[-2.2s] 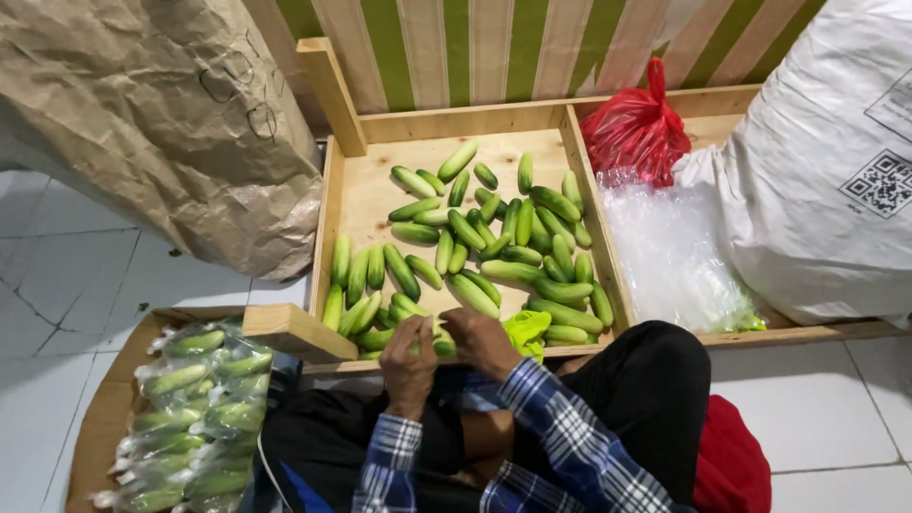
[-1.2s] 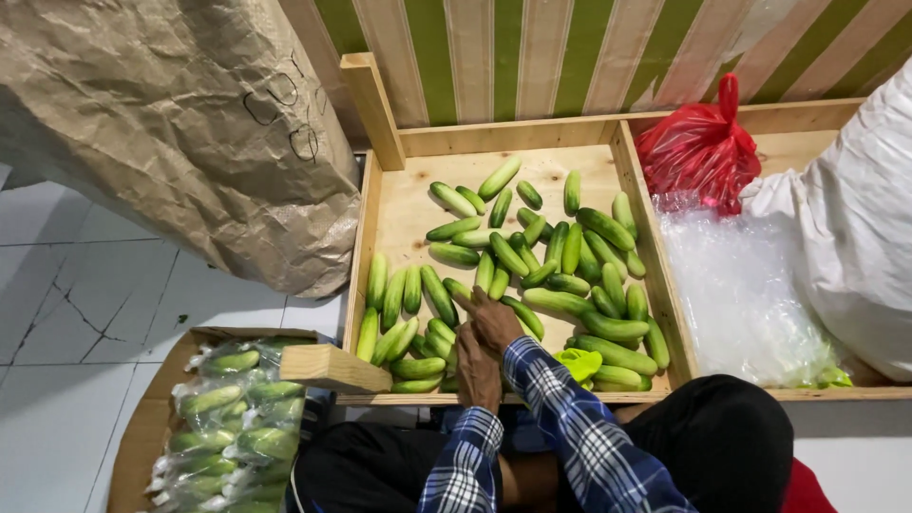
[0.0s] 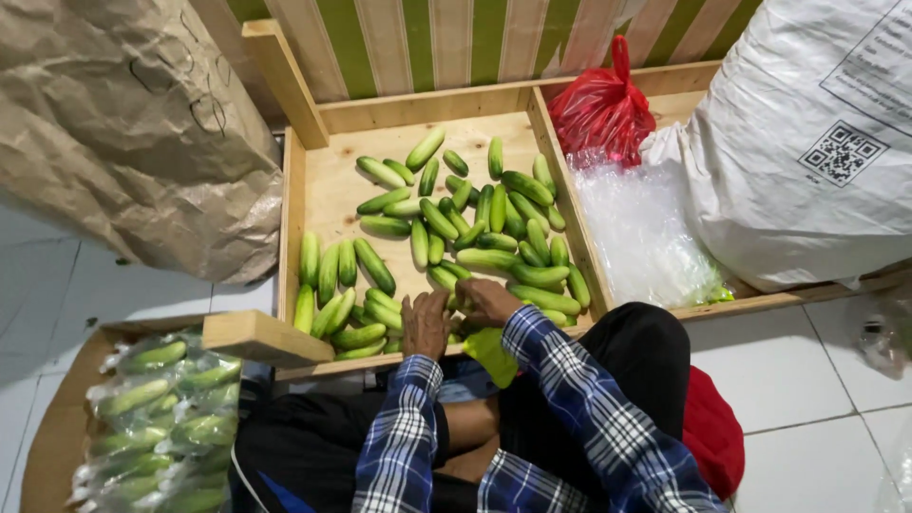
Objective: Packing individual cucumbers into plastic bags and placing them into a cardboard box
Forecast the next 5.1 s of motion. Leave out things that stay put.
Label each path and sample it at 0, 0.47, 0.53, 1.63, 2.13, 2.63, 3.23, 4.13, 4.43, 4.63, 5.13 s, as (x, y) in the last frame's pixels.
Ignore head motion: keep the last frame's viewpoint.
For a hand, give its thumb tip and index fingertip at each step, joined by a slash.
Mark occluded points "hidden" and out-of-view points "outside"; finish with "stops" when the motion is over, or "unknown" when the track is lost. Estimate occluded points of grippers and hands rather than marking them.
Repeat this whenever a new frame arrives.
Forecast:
pale green cucumber: (445, 279) (424, 290) (417, 282) (461, 377) (444, 371) (458, 379) (466, 369) (462, 375) (448, 339) (459, 373) (450, 357)
neon yellow cloth: (492, 353) (501, 330) (500, 331) (464, 331) (448, 370) (460, 359) (474, 330) (462, 336) (442, 407) (456, 342) (457, 350)
left hand: (448, 311)/(448, 294) (432, 293)/(419, 279) (425, 287)/(411, 277) (442, 369)/(450, 333) (431, 368)/(439, 325) (440, 364)/(456, 322) (441, 342)/(459, 321) (427, 353)/(447, 326) (429, 336)/(439, 309) (447, 355)/(445, 320) (463, 370)/(443, 322)
right hand: (458, 319)/(456, 288) (497, 341)/(494, 332) (498, 338)/(503, 332) (486, 340)/(481, 316) (479, 377)/(466, 346) (494, 380)/(476, 340) (497, 345)/(489, 317) (491, 349)/(486, 324) (480, 426)/(452, 384) (501, 365)/(471, 319) (495, 356)/(477, 328)

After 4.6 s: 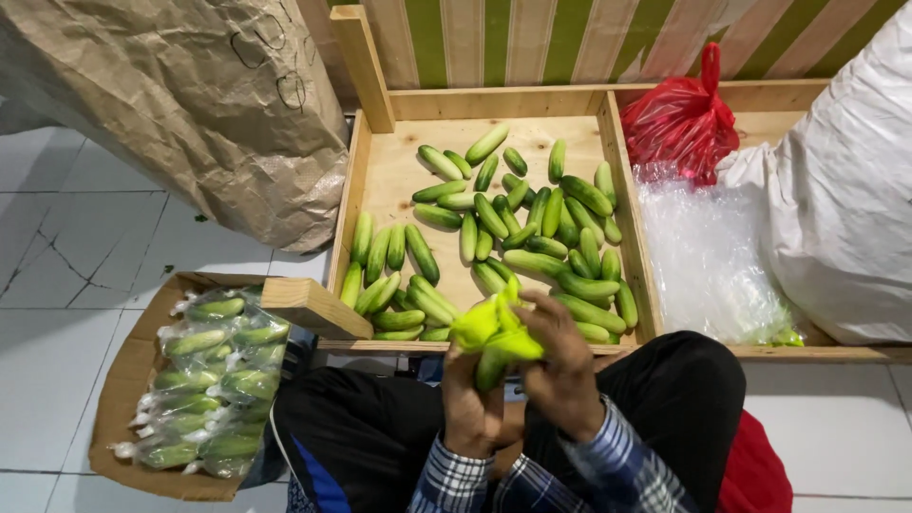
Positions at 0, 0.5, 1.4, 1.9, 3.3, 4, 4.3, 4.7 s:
pale green cucumber: (492, 362) (485, 343) (468, 328) (469, 325) (462, 338) (461, 332) stops
neon yellow cloth: (494, 328) (494, 336) (470, 381) (469, 372) (505, 379) (526, 369) stops
left hand: (483, 341)/(486, 308) (498, 358)/(484, 308) (447, 314)/(461, 290) (453, 314)/(489, 300) (450, 317)/(467, 309) (450, 314)/(470, 305) stops
right hand: (536, 360)/(513, 308) (531, 350)/(517, 318) (511, 411)/(490, 367) (486, 397)/(483, 361) (510, 394)/(514, 376) (677, 264)/(677, 256) (699, 286)/(705, 270) (720, 298)/(711, 297)

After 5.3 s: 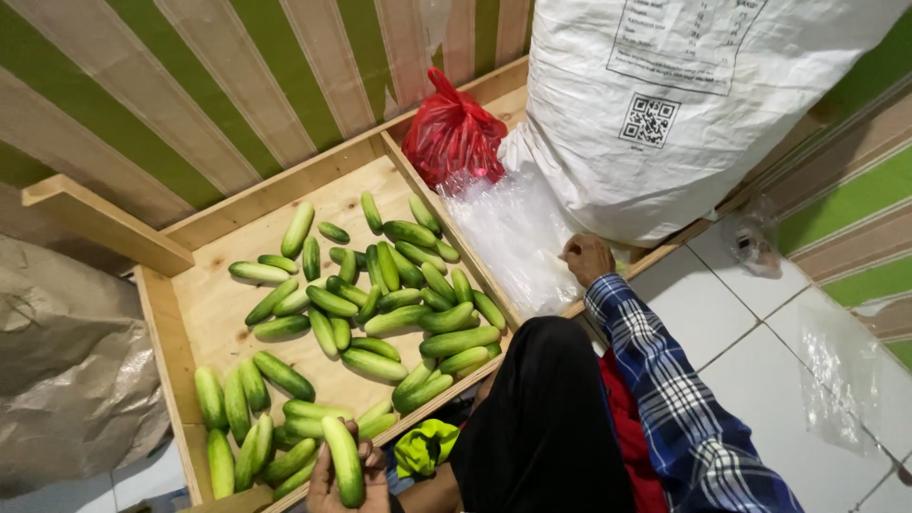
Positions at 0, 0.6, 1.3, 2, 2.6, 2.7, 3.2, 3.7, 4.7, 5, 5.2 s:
pale green cucumber: (343, 460) (342, 459) (352, 459) (387, 434) (354, 435) (366, 424) (398, 398) (393, 381) (394, 371) (393, 359) (388, 369)
small clear plastic bag: (559, 266) (558, 254) (559, 248) (418, 304) (372, 353) (366, 360) (357, 388) (356, 387) (351, 367) (377, 398) (367, 405)
left hand: (324, 449)/(347, 427) (319, 448)/(336, 424) (330, 446)/(349, 422) (365, 419)/(378, 394) (331, 424)/(340, 403) (348, 415)/(349, 394) (357, 405)/(354, 402) (362, 402)/(356, 396) (380, 398)/(382, 411) (362, 412)/(356, 398) (349, 408)/(348, 409)
right hand: (560, 256)/(565, 255) (572, 233)/(571, 232) (562, 225)/(564, 220) (454, 310)/(448, 308) (407, 381)/(398, 369) (384, 421)/(380, 409) (390, 393)/(389, 368) (371, 409)/(377, 359) (394, 387)/(376, 352) (406, 375)/(378, 345) (405, 377)/(374, 344)

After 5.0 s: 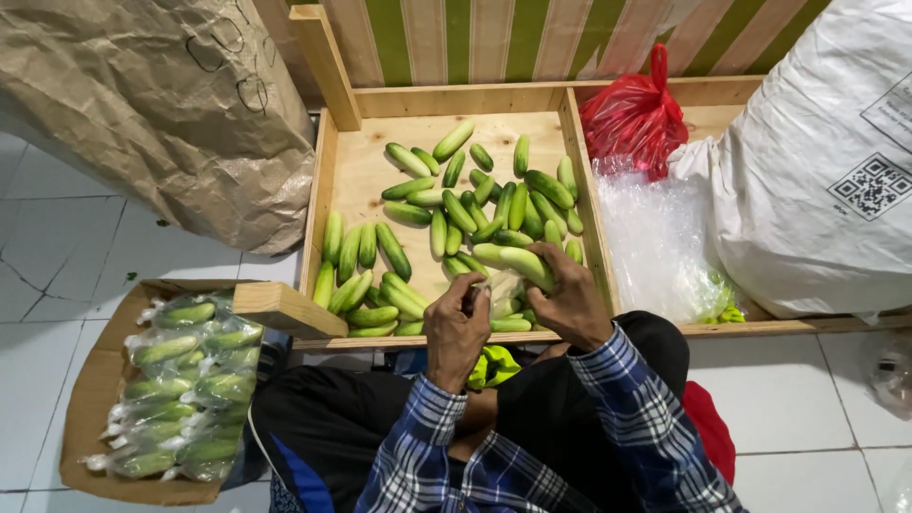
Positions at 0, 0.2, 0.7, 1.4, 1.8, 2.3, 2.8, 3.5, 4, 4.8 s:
pale green cucumber: (527, 266) (530, 268) (510, 283) (500, 289) (489, 313) (487, 313) (491, 320) (488, 323) (497, 326) (503, 321)
small clear plastic bag: (500, 289) (494, 288) (496, 293) (490, 303) (487, 302) (488, 296) (494, 295) (493, 301) (505, 302) (503, 308)
left hand: (483, 293)/(484, 280) (475, 285)/(474, 285) (486, 277)/(486, 277) (475, 273)/(473, 271) (475, 274)/(473, 276) (468, 272)/(466, 278) (480, 282)/(466, 287) (464, 280)/(464, 275) (468, 294)/(469, 282) (506, 286)/(507, 291)
right hand: (529, 285)/(522, 248) (541, 280)/(527, 242) (516, 296)/(501, 261) (516, 303)/(491, 226) (521, 299)/(490, 219) (505, 289)/(504, 285) (526, 276)/(527, 281) (525, 275)/(524, 264) (527, 280)/(524, 268) (514, 289)/(511, 272)

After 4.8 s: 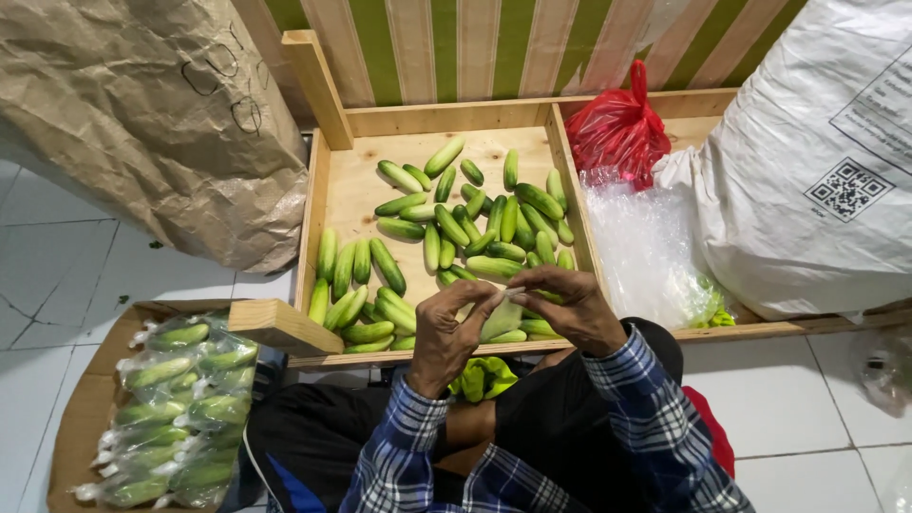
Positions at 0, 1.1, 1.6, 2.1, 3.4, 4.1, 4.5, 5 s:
pale green cucumber: (500, 328) (484, 334) (491, 333) (492, 333) (491, 339) (514, 350) (499, 346) (506, 349)
small clear plastic bag: (500, 315) (483, 325) (491, 321) (492, 318) (490, 314) (505, 331) stops
left hand: (502, 293)/(503, 298) (499, 303)/(498, 295) (505, 290)/(501, 283) (511, 285)/(502, 277) (508, 275)/(506, 270) (513, 283)/(506, 258) (511, 281)/(495, 263) (515, 289)/(490, 267)
right hand: (510, 296)/(506, 279) (496, 301)/(496, 280) (503, 295)/(505, 289) (507, 290)/(509, 286) (510, 296)/(504, 279) (509, 295)/(516, 284) (515, 292)/(520, 294) (516, 291)/(523, 293)

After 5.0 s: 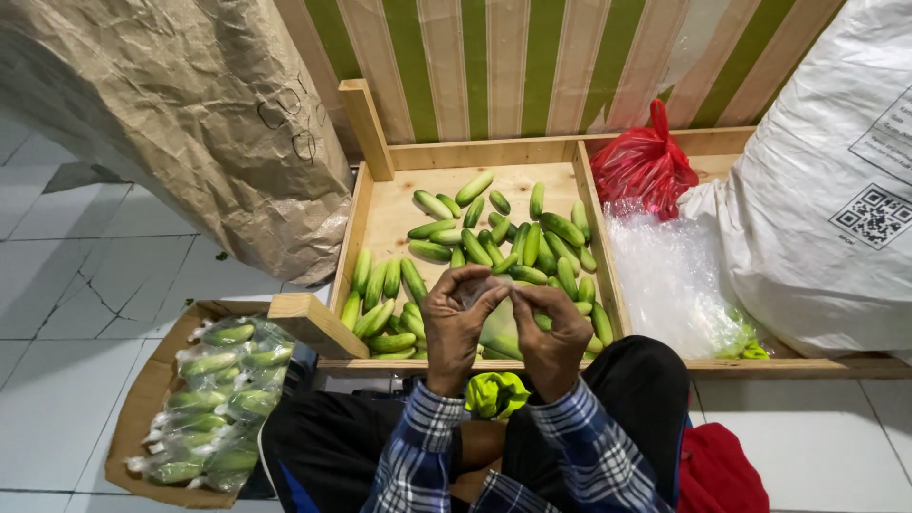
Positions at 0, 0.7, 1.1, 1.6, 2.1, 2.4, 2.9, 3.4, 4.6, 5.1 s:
pale green cucumber: (500, 343) (504, 322) (505, 330) (508, 335) (509, 319) (497, 322) (496, 326) (495, 330) (470, 337) (462, 330)
small clear plastic bag: (499, 323) (503, 306) (503, 314) (508, 317) (507, 305) (499, 309) (491, 287) (496, 316) (473, 320) (462, 319)
left hand: (511, 288)/(489, 268) (505, 273)/(490, 263) (513, 280)/(493, 256) (513, 288)/(505, 285) (509, 283)/(504, 277) (510, 283)/(507, 274) (498, 301)/(504, 267) (497, 289)/(492, 268) (477, 282)/(481, 293) (463, 278)/(476, 281)
right hand: (512, 290)/(517, 290) (511, 293)/(512, 277) (509, 285)/(514, 278) (514, 280)/(518, 278) (515, 287)/(510, 278) (510, 280)/(515, 265) (510, 282)/(502, 271) (505, 277)/(500, 270) (478, 286)/(471, 271) (476, 283)/(474, 272)

